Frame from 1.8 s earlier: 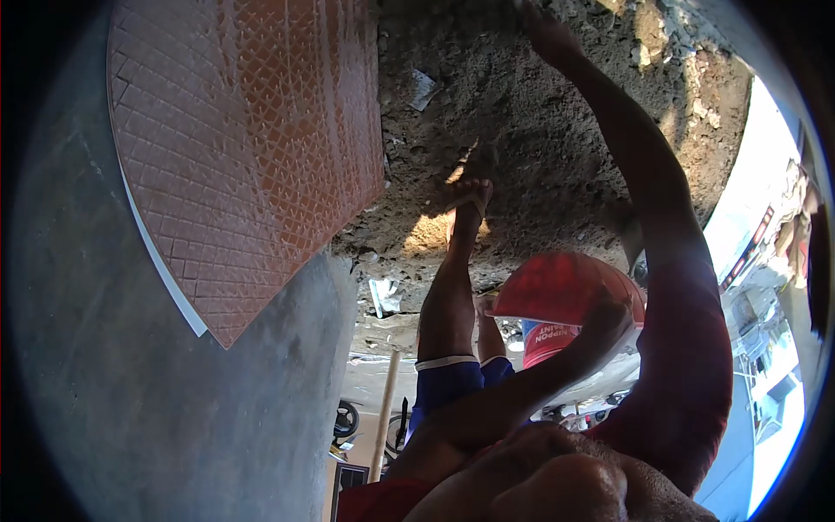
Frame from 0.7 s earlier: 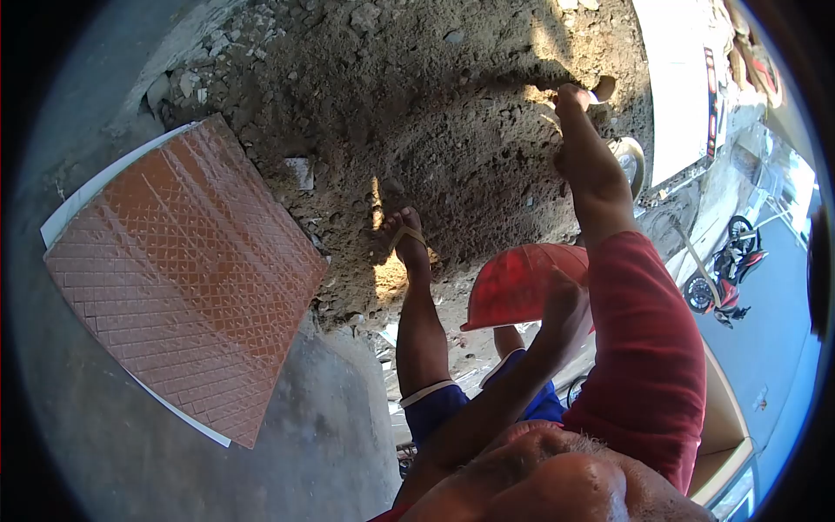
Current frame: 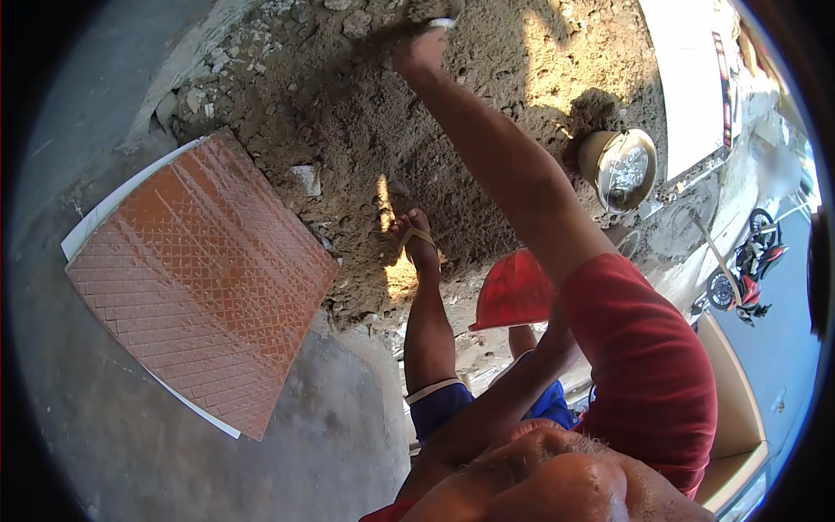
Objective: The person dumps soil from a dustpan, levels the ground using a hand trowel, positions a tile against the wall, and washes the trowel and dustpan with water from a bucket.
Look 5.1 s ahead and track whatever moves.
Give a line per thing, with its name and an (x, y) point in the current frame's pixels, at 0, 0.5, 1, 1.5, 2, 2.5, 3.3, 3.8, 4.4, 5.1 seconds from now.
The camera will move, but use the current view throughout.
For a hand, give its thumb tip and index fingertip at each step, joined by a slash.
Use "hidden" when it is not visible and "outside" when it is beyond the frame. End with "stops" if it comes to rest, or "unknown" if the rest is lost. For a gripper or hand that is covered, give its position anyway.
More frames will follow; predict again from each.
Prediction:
red plastic dustpan: (519, 291) (533, 273) (522, 278) (525, 305) (591, 321) (587, 321) (565, 299) (564, 306) (547, 327) (552, 324)
metal hand trowel: (438, 22) (402, 31) (357, 45) (307, 68) (666, 291) (699, 204) (651, 177) (654, 132) (583, 194) (589, 209)
left hand: (575, 285)/(579, 272) (572, 279)/(578, 260) (568, 289)/(579, 255) (576, 301)/(580, 277) (564, 333)/(569, 303) (552, 348)/(554, 315) (539, 332)/(546, 300) (541, 332)/(543, 301) (538, 340)/(541, 315) (539, 334)/(540, 310)
right hand: (413, 46)/(449, 31) outside outside (333, 115)/(334, 79) (652, 335)/(663, 312) (692, 235)/(697, 218) (656, 199)/(657, 182) (643, 142)/(638, 137) (573, 230)/(588, 198) (587, 244)/(593, 217)

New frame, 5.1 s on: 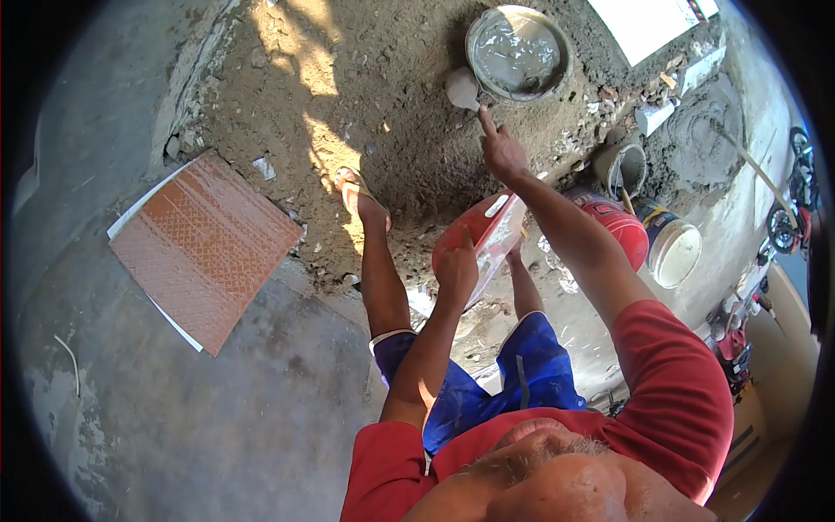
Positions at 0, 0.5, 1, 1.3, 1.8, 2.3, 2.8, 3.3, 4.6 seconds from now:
red plastic dustpan: (480, 241) (478, 242) (457, 262) (456, 257) (458, 250) (479, 256) (531, 295) (540, 329) (485, 351)
metal hand trowel: (470, 100) (417, 99) (422, 77) (441, 104) (406, 73) (471, 178) (610, 298) (626, 337) (475, 129)
left hand: (464, 254)/(459, 226) (463, 264)/(457, 228) (458, 272)/(462, 246) (460, 267)/(464, 240) (458, 264)/(462, 238) (462, 272)/(468, 240) (494, 340)/(464, 305) (487, 404)/(472, 387) (503, 396)/(504, 395)
right hand: (491, 139)/(482, 108) (443, 130)/(445, 104) (425, 105)/(438, 103) (429, 122)/(436, 130) (410, 82)/(417, 65) (504, 207)/(498, 189) (617, 327)/(622, 315) (625, 353)/(628, 353) (515, 157)/(502, 133)

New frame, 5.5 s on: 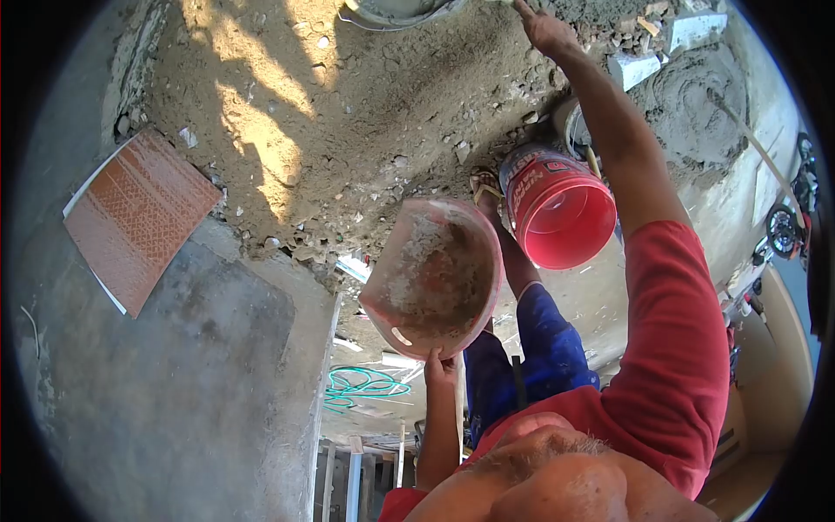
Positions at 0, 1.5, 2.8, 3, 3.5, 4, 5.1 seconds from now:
red plastic dustpan: (433, 277) (406, 351) (453, 405) (449, 399) (422, 395) (378, 346) (392, 313)
metal hand trowel: (513, 3) (554, 341) (604, 394) (602, 396) (599, 378) (527, 295) (544, 99)
left hand: (439, 346)/(439, 344) (417, 389)/(419, 390) (459, 417)/(464, 409) (456, 411)/(462, 403) (434, 408)/(439, 403) (391, 395)/(394, 390) (401, 387)/(399, 384)
right hand: (522, 12)/outside (565, 364)/(570, 366) (601, 402)/(597, 399) (600, 401)/(598, 398) (589, 391)/(588, 392) (521, 319)/(515, 325) (524, 112)/(526, 116)

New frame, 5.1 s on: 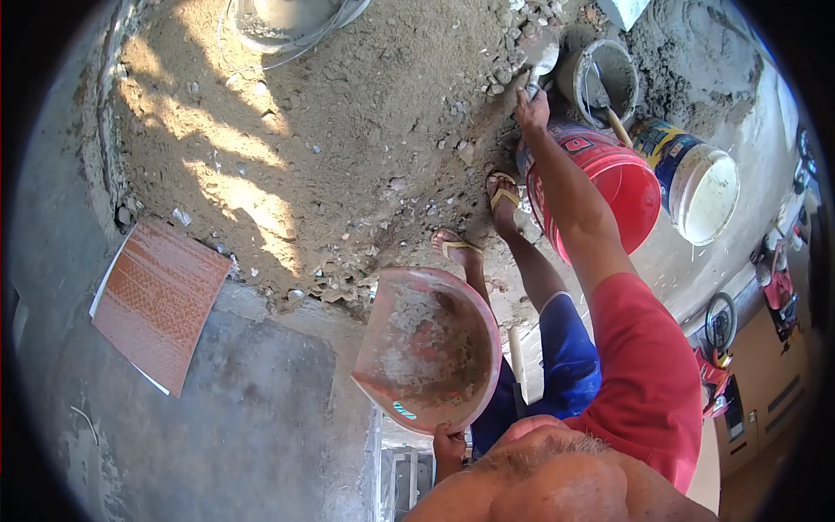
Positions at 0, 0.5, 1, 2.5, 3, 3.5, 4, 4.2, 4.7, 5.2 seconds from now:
red plastic dustpan: (428, 347) (430, 341) (428, 342) (419, 350) (426, 352) (416, 381) (405, 401) (405, 408) (461, 440) (495, 411)
metal hand trowel: (539, 67) (512, 104) (529, 98) (404, 165) (487, 164) (464, 201) (614, 340) (570, 341) (646, 342) (651, 386)
left hand: (447, 424)/(446, 420) (443, 418)/(441, 415) (440, 418)/(440, 415) (440, 418)/(440, 417) (446, 419)/(447, 418) (442, 428)/(444, 423) (436, 424)/(440, 423) (449, 428)/(448, 426) (483, 441)/(489, 439) (508, 417)/(510, 415)
right hand: (520, 88)/(524, 93) (486, 138)/(502, 135) (493, 126)/(509, 126) (393, 231)/(408, 226) (446, 195)/(444, 200) (468, 293)/(483, 276) (600, 400)/(607, 403) (576, 431)/(585, 428) (639, 400)/(641, 400) (642, 418)/(642, 421)

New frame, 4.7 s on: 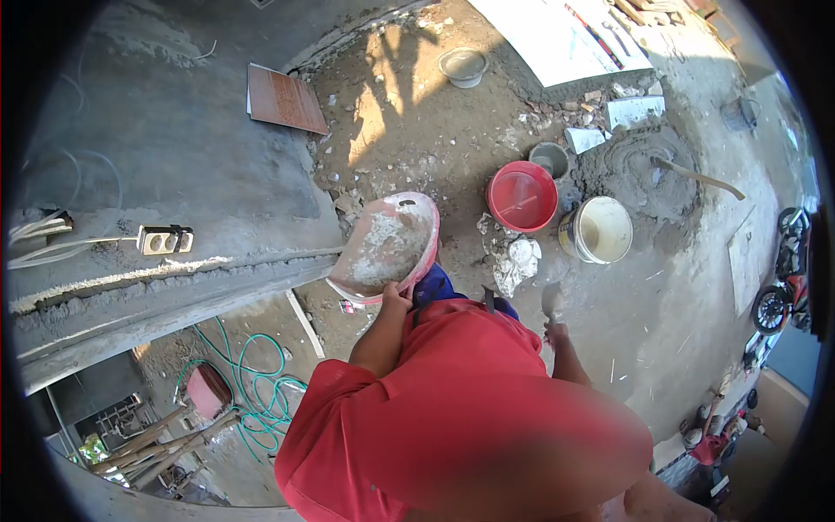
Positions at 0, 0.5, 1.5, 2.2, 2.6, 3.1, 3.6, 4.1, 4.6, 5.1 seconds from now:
red plastic dustpan: (386, 248) (415, 268) (408, 287) (407, 296) (401, 311) (404, 310) (451, 278) (413, 293) (385, 291) (362, 272)
metal hand trowel: (551, 305) (556, 389) (531, 395) (551, 372) (556, 363) (550, 340) (485, 295) (427, 298) stops
left hand: (394, 279)/(400, 277) (416, 298)/(419, 300) (391, 315)/(392, 316) (400, 331)/(406, 332) (404, 342)/(411, 343) (405, 340)/(409, 342) (437, 323)/(438, 322) (421, 330)/(422, 331) (397, 316)/(399, 316) (401, 305)/(401, 304)
right hand: (543, 323)/(545, 327) (547, 396)/(547, 400) (520, 411)/(518, 416) (543, 392)/(543, 396) (548, 387)/(549, 393) (542, 365)/(546, 370) (480, 324)/(481, 327) (516, 340)/(524, 330) (553, 381)/(564, 371) (516, 371)/(527, 362)

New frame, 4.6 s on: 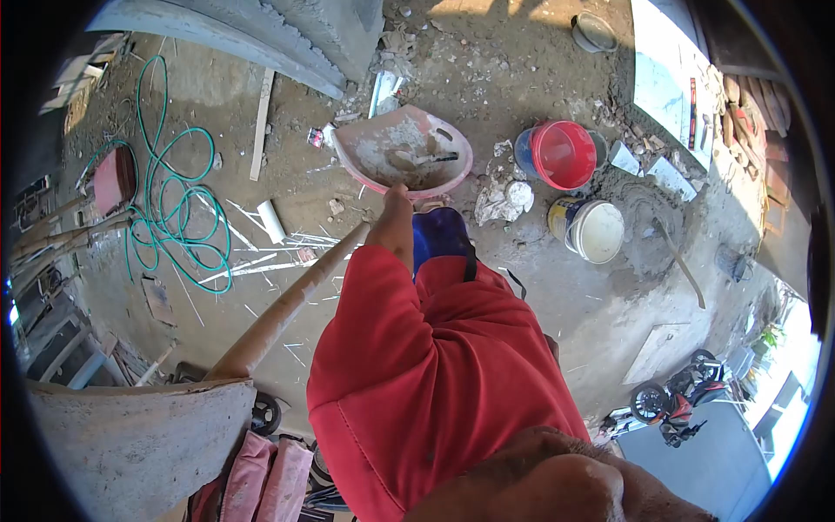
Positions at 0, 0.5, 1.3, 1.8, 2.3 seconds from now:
red plastic dustpan: (402, 151) (395, 117) (410, 150) stops
left hand: (403, 184)/(401, 185) (423, 176)/(416, 174) (428, 252)/(427, 261) (491, 255)/(480, 217) unknown
right hand: (537, 336)/(544, 332) (521, 310)/(527, 306) (500, 350)/(501, 334) (502, 358)/(496, 358) unknown

